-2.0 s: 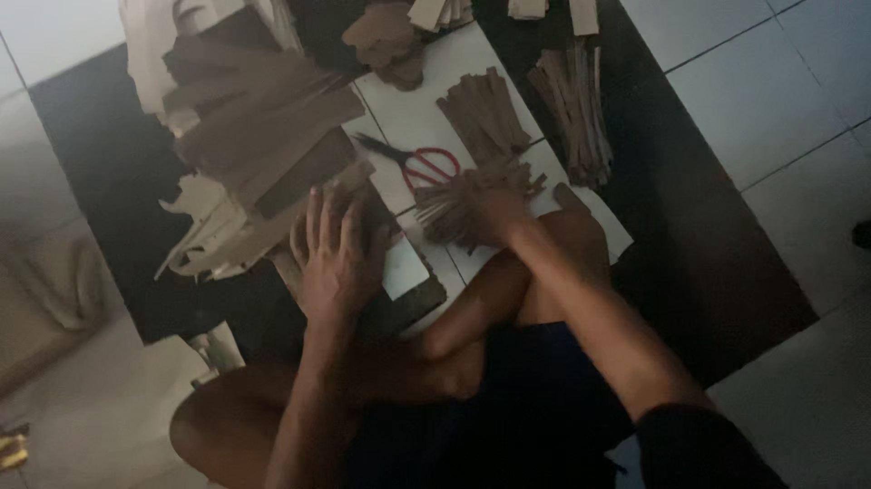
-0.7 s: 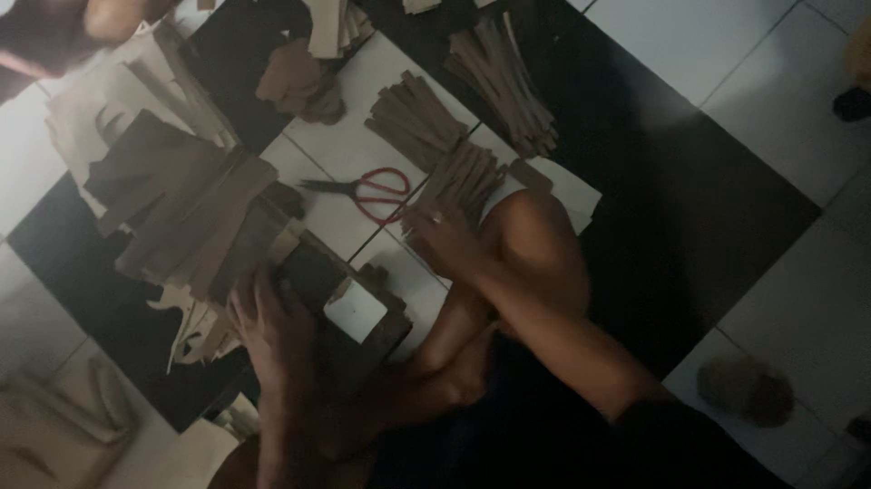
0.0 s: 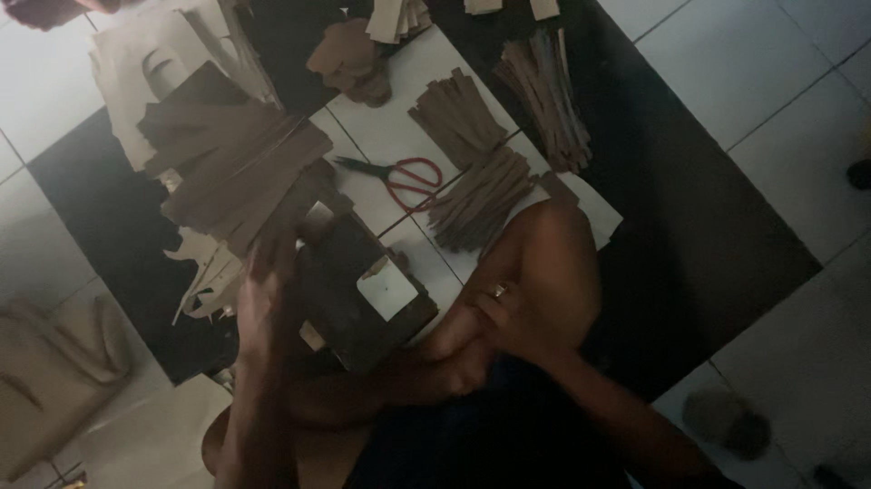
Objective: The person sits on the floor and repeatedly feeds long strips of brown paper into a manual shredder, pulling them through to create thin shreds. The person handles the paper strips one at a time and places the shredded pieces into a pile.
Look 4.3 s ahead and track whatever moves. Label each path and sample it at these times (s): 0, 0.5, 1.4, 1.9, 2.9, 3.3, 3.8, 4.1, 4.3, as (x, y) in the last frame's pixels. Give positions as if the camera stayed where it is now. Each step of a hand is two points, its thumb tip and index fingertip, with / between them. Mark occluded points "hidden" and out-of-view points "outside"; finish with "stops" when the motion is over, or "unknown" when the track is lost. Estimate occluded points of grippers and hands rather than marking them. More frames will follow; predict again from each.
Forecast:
brown paper strip with white underside: (293, 242) (365, 306) (343, 328) (362, 319) (399, 292) (418, 278) (433, 261) stops
left hand: (302, 270)/(292, 233) (385, 322)/(393, 292) (382, 316)/(382, 288) (388, 305)/(386, 274) (385, 309)/(387, 280) (386, 311)/(390, 283) stops
right hand: (475, 311)/(472, 300) (483, 286)/(480, 270) (417, 274)/(399, 274) (414, 252)/(415, 254) (430, 238)/(434, 245) (438, 219)/(448, 229) (455, 208)/(464, 208) (464, 204)/(469, 203) (470, 202)/(477, 207)

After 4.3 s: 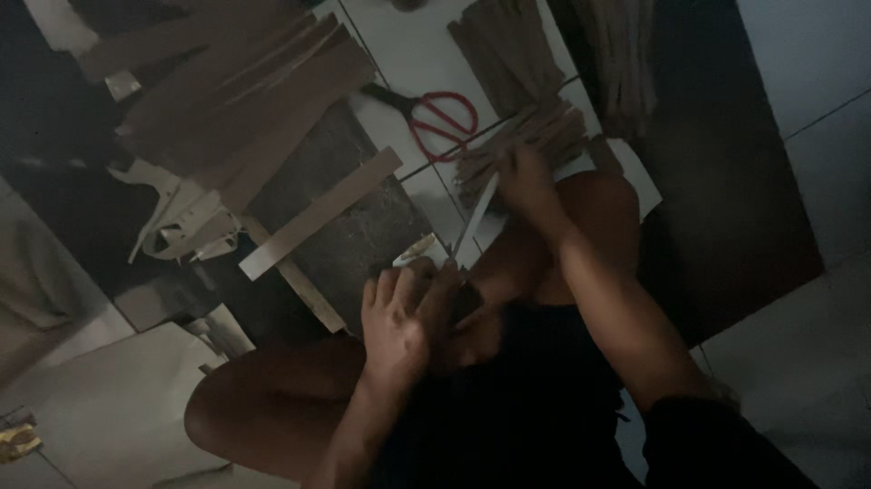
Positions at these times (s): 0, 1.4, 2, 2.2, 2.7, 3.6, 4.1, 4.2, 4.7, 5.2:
brown paper strip with white underside: (472, 224) (376, 295) (383, 299) (394, 305) (415, 287) (464, 251) (469, 240) (469, 238) (466, 232) (546, 135)
left hand: (437, 297)/(450, 259) (431, 277)/(432, 252) (430, 293)/(438, 259) (456, 289)/(443, 252) (437, 288)/(447, 258) (438, 286)/(450, 256) (438, 286)/(450, 257) (438, 289)/(450, 260) (433, 312)/(454, 266) (434, 284)/(439, 264)
right hand: (501, 156)/(505, 161) (477, 251)/(451, 240) (476, 252)/(462, 233) (458, 229)/(457, 230) (467, 220)/(465, 226) (469, 187)/(474, 192) (476, 172)/(479, 179) (472, 167)/(477, 173) (484, 155)/(488, 151) (604, 127)/(602, 119)

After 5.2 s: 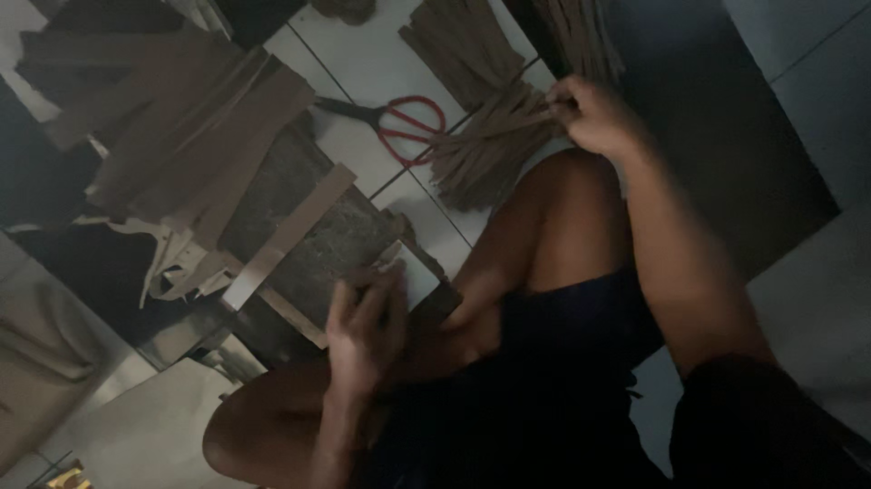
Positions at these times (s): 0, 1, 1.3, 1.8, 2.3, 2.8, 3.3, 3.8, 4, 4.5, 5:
brown paper strip with white underside: (290, 236) (359, 283) (354, 308) (353, 320) (371, 316) (392, 302) (426, 256) (440, 242) (444, 236) (476, 190) (358, 294)
left hand: (394, 293)/(393, 272) (382, 311)/(380, 262) (393, 305)/(385, 278) (393, 306)/(396, 278) (401, 301)/(405, 272) (402, 298)/(402, 273) (408, 308)/(405, 274) (405, 303)/(407, 275) (403, 304)/(408, 274) (413, 292)/(407, 262) (374, 310)/(374, 256)
right hand: (555, 105)/(553, 97) (469, 217)/(459, 199) (428, 257)/(410, 248) (428, 267)/(412, 262) (419, 243)/(418, 239) (425, 225)/(427, 232) (437, 195)/(445, 196) (453, 169)/(457, 166) (468, 166)/(474, 163) (558, 124)/(558, 138) (452, 299)/(442, 270)

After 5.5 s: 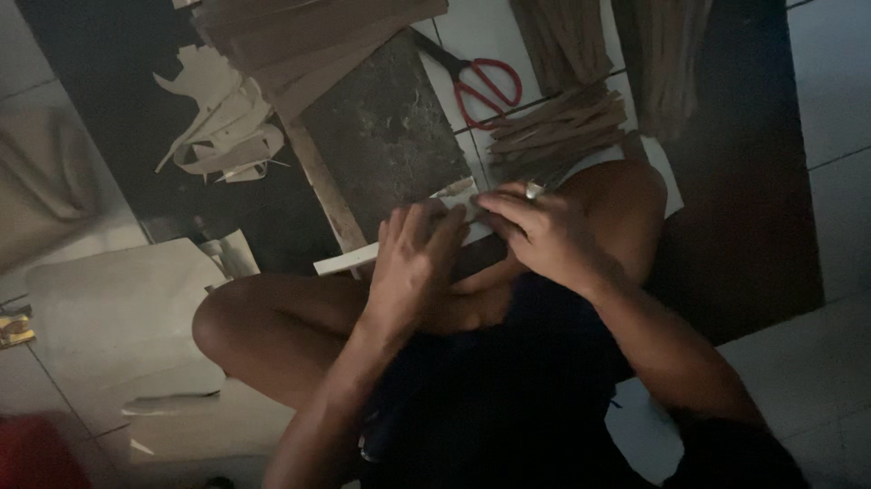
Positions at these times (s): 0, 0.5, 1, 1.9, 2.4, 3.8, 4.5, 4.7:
brown paper strip with white underside: (401, 242) (403, 247) (414, 261) (463, 234) (477, 222) (498, 191) (577, 127) hidden
left hand: (460, 238)/(463, 207) (453, 244)/(469, 222) (457, 235)/(473, 205) (453, 235)/(473, 212) (458, 235)/(472, 212) (462, 247)/(498, 213) (365, 73)/(362, 8) (342, 53)/outside
right hand: (494, 216)/(478, 197) (499, 218)/(484, 211) (482, 192)/(479, 195) (491, 171)/(492, 182) (488, 154)/(487, 162) (522, 129)/(530, 113) (638, 126)/(647, 112) (647, 146)/(653, 136)

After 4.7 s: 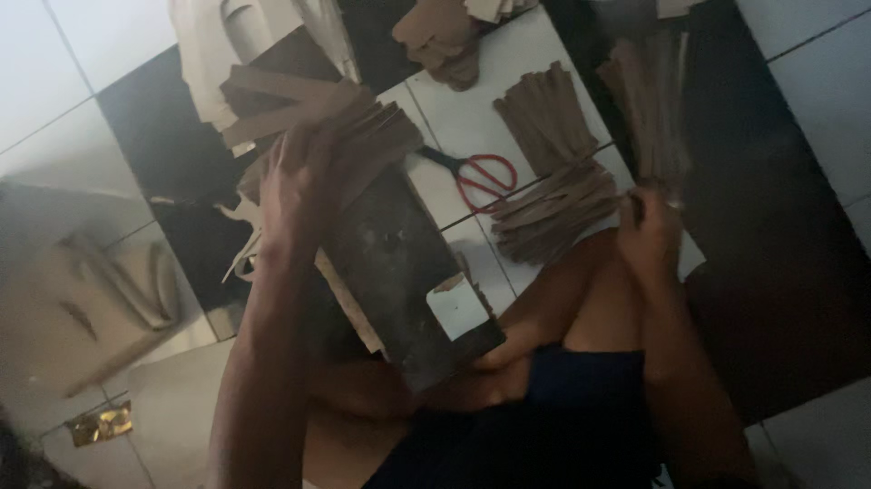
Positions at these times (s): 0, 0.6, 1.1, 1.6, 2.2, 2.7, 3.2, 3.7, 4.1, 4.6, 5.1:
brown paper strip with white underside: hidden hidden hidden hidden (417, 296) (410, 318) (408, 320) (418, 321) (433, 308) (474, 279) (493, 267)
left hand: (337, 166)/(328, 133) (339, 162)/(336, 133) (371, 166)/(365, 128) (362, 161)/(343, 139) (425, 319)/(436, 288) (451, 307)/(452, 282) (437, 320)/(455, 292) (456, 323)/(457, 280) (444, 311)/(456, 281) (445, 308)/(457, 278) (446, 304)/(462, 276)
right hand: (624, 199)/(630, 190) (625, 210)/(630, 205) (614, 262)/(638, 235) (594, 277)/(615, 256) (553, 283)/(556, 264) (487, 285)/(468, 272) (489, 283)/(472, 282) (478, 265)/(479, 267) (484, 251)/(488, 263) (505, 231)/(506, 235) (518, 218)/(520, 220)

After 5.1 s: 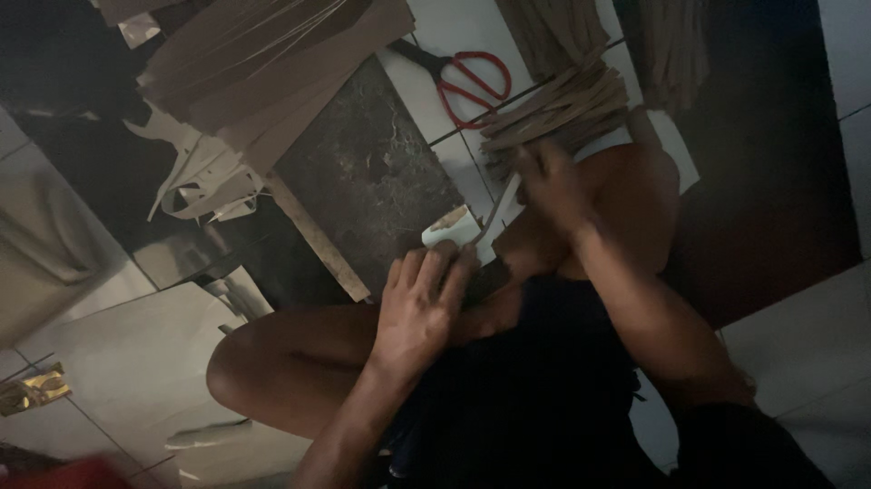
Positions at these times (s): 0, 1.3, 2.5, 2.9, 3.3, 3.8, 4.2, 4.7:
brown paper strip with white underside: (497, 221) (427, 259) (395, 292) (419, 301) (434, 291) (450, 285) (475, 266) (489, 257)
left hand: (451, 277)/(471, 245) (436, 280)/(455, 232) (447, 286)/(464, 259) (461, 279)/(474, 248) (453, 291)/(470, 265) (446, 299)/(471, 270) (472, 311)/(474, 273) (467, 305)/(476, 274)
right hand: (520, 154)/(517, 154) (482, 344)/(488, 326) (493, 257)/(480, 255) (488, 230)/(484, 226) (492, 222)/(487, 228) (497, 218)/(495, 227) (496, 207)/(496, 206) (496, 196)/(502, 196)

